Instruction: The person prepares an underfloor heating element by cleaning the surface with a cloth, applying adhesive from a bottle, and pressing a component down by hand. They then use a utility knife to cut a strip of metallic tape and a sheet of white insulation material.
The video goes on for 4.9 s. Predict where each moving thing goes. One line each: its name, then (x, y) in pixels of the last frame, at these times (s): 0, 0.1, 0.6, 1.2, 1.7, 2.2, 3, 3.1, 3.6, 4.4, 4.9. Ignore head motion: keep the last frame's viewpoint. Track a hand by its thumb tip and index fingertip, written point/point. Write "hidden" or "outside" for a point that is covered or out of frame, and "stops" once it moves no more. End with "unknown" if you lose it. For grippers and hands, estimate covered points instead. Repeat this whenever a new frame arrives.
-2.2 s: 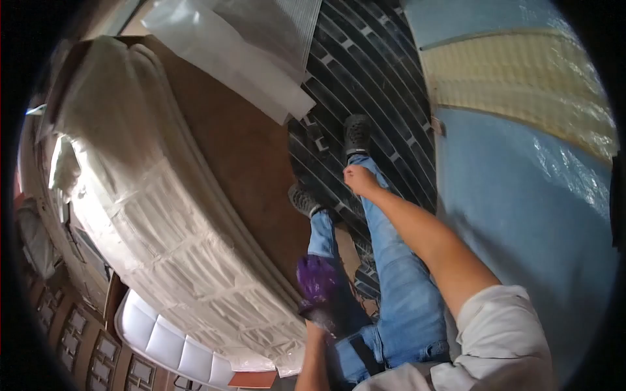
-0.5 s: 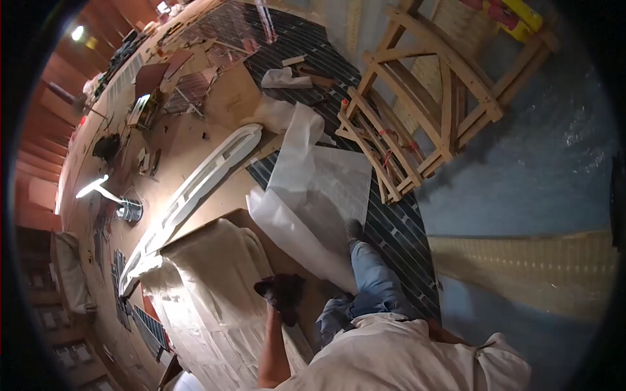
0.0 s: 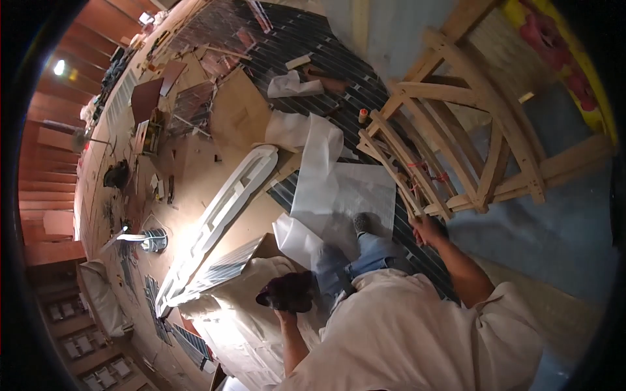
purple cloth: (288, 292) (289, 278) (238, 196) (247, 178) (255, 210) (233, 177) (221, 137) (210, 126) (216, 80) (284, 34) (343, 58)
dark striped panel strip: (406, 200) (404, 176) (368, 137) (329, 100) (312, 64) (316, 64) (322, 64) (311, 59) (295, 73) (319, 85) (359, 90)
left hand: (275, 294)/(279, 283) (276, 280)/(280, 268) (235, 186)/(238, 183) (240, 184)/(243, 183) (256, 200)/(259, 204) (232, 180)/(233, 177) (211, 136)/(217, 138) (202, 122)/(210, 125) (213, 75)/(217, 79) (283, 28)/(281, 30) (342, 54)/(339, 53)
right hand: (410, 221)/(413, 226) (411, 195)/(413, 200) (387, 179)/(391, 190) (338, 105)/(345, 113) (321, 69)/(329, 77) (319, 80)/(328, 86) (326, 74)/(331, 83) (316, 70)/(317, 77) (287, 85)/(295, 99) (306, 91)/(312, 100) (348, 96)/(360, 102)

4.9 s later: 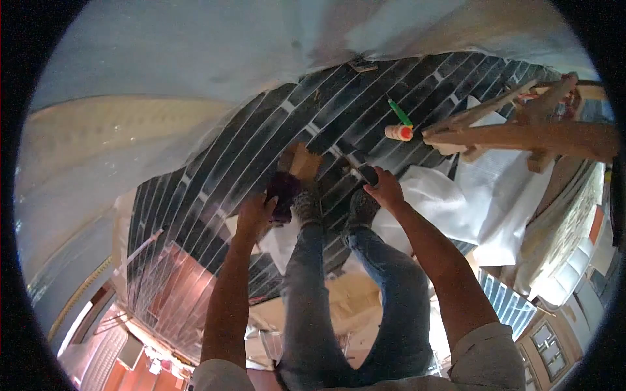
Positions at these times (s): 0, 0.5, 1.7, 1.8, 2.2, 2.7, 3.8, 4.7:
purple cloth: (283, 195) (321, 146) (319, 156) stops
dark striped panel strip: (358, 166) (350, 140) (353, 145) stops
panel strip with reddish-brown back: (363, 66) (363, 66) (352, 60) (353, 62) (356, 55) (365, 55) (359, 59) (355, 60)
pale wooden block: (235, 227) (235, 227) (240, 237) (241, 235) (241, 241) (235, 234) (333, 85) (337, 70)
left hand: (276, 200)/(268, 201) (332, 163)/(324, 160) (225, 218)/(215, 217) (228, 210)/(218, 208) (230, 228)/(216, 228) (248, 237)/(227, 234) (334, 90)/(335, 78) (334, 76)/(329, 63)
right hand: (365, 187)/(377, 166) (357, 154)/(362, 136) (366, 36)/(361, 45) (367, 37)/(362, 49) (369, 41)/(370, 40) (376, 50)/(379, 49) (359, 49)/(367, 52) (352, 49)/(358, 48)

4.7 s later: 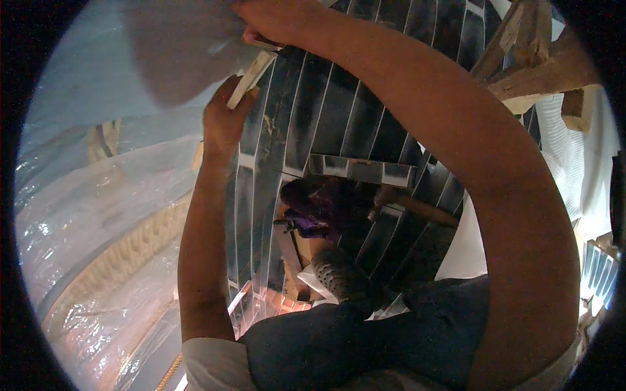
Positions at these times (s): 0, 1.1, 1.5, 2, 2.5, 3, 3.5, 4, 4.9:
purple cloth: (318, 206) (318, 206) (318, 206) (318, 206) (318, 206) (318, 206) (334, 211) (336, 226) (283, 163)
panel strip with reddish-brown back: (266, 43) (264, 42) (263, 44) (274, 40) (314, 28) (332, 75) (386, 130) (362, 161) (385, 143)
pale wooden block: (250, 78) (256, 63) (252, 56) (256, 61) (250, 64) (245, 80) stops
left hand: (254, 89)/(241, 77) (255, 67)/(237, 67) (253, 65)/(236, 62) (255, 66)/(238, 59) (252, 72)/(234, 61) (284, 153)/(266, 137) (321, 196)/(307, 173) (323, 243)/(319, 228) (280, 186)/(271, 173)
right hand: (244, 35)/(255, 25) (257, 39)/(266, 31) (253, 26)/(249, 16) (285, 31)/(297, 29) outside (351, 97)/(347, 88) (418, 177)/(386, 165) (401, 198)/(387, 176) (406, 166)/(393, 149)

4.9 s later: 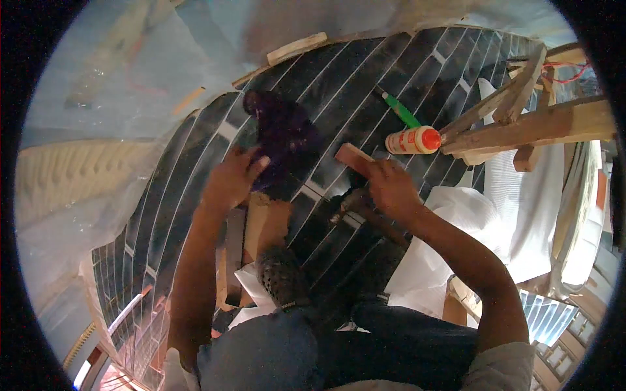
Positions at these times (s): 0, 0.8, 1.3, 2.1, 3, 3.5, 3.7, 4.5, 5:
purple cloth: (281, 139) (287, 116) (271, 145) (304, 108) (316, 96) (312, 93) (328, 85) (322, 93) (326, 101)
panel strip with reddish-brown back: (360, 161) (372, 168) (381, 173) stops
left hand: (267, 160)/(254, 149) (201, 151)/(198, 143) (208, 145)/(203, 136) (199, 152)/(197, 146) (199, 155)/(194, 149) (198, 155)/(195, 147) (201, 153)/(199, 146) stops
right hand: (379, 181)/(372, 165) (294, 94)/(304, 73) (280, 136)/(280, 113) (308, 90)/(310, 69) (318, 81)/(319, 63) (314, 83)/(314, 65) (322, 71)/(323, 54) (327, 70)/(326, 51) (325, 77)/(321, 60)

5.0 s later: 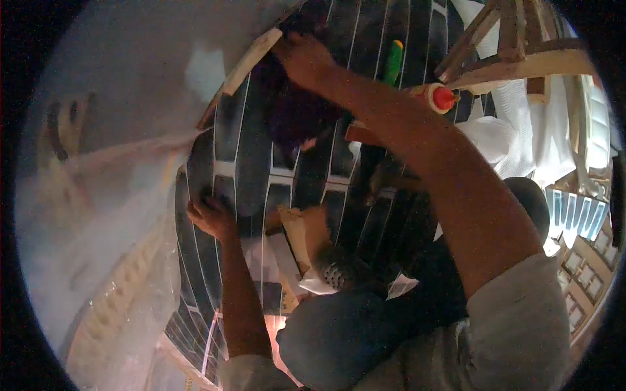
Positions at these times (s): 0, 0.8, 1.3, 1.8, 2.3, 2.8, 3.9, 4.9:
purple cloth: (299, 93) (287, 133) (306, 65) (288, 171) (348, 199) (423, 183) (392, 224) (291, 195)
left hand: (205, 199)/(195, 197) (204, 202)/(196, 197) (205, 196)/(196, 192) (203, 194)/(195, 190) (240, 202)/(234, 199) (336, 223)/(334, 209) (389, 245)/(391, 227) (362, 255)/(357, 247)
right hand: (283, 64)/(269, 49) (273, 109)/(256, 92) (300, 51)/(294, 40) (284, 170)/(260, 162) (365, 201)/(344, 188) (433, 196)/(416, 182) (415, 220)/(399, 209) (284, 183)/(257, 181)

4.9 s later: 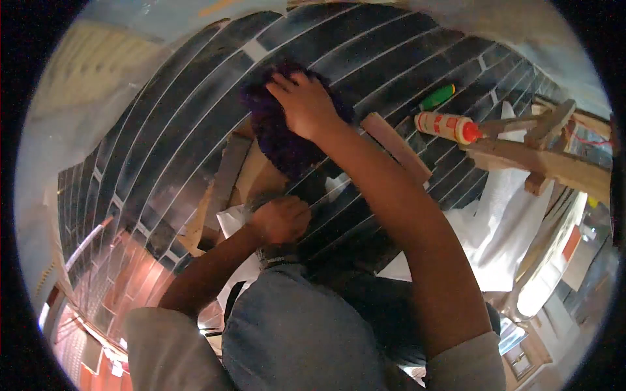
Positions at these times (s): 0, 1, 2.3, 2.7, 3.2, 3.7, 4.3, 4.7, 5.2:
purple cloth: (291, 119) (369, 231) stops
panel strip with reddish-brown back: (395, 148) (387, 138) (382, 150) stops
glue bottle with red cap: (448, 127) (448, 127) (430, 141) (375, 132) (354, 109) (333, 47) (304, 59) (292, 60) (326, 96)
left hand: (303, 228)/(304, 218) (301, 222)/(308, 209) (269, 121)/(293, 107) (219, 104)/(218, 97) (203, 84)/(199, 69) (204, 85)/(198, 70) (205, 84)/(199, 67) (204, 83)/(198, 68) (205, 86)/(199, 73)
right hand: (291, 108)/(273, 86) (405, 164)/(409, 162) (411, 151)/(430, 134) (383, 166)/(399, 133) (383, 141)/(389, 96) (324, 67)/(346, 29) (291, 62)/(313, 41) (281, 64)/(303, 41) (312, 95)/(346, 74)

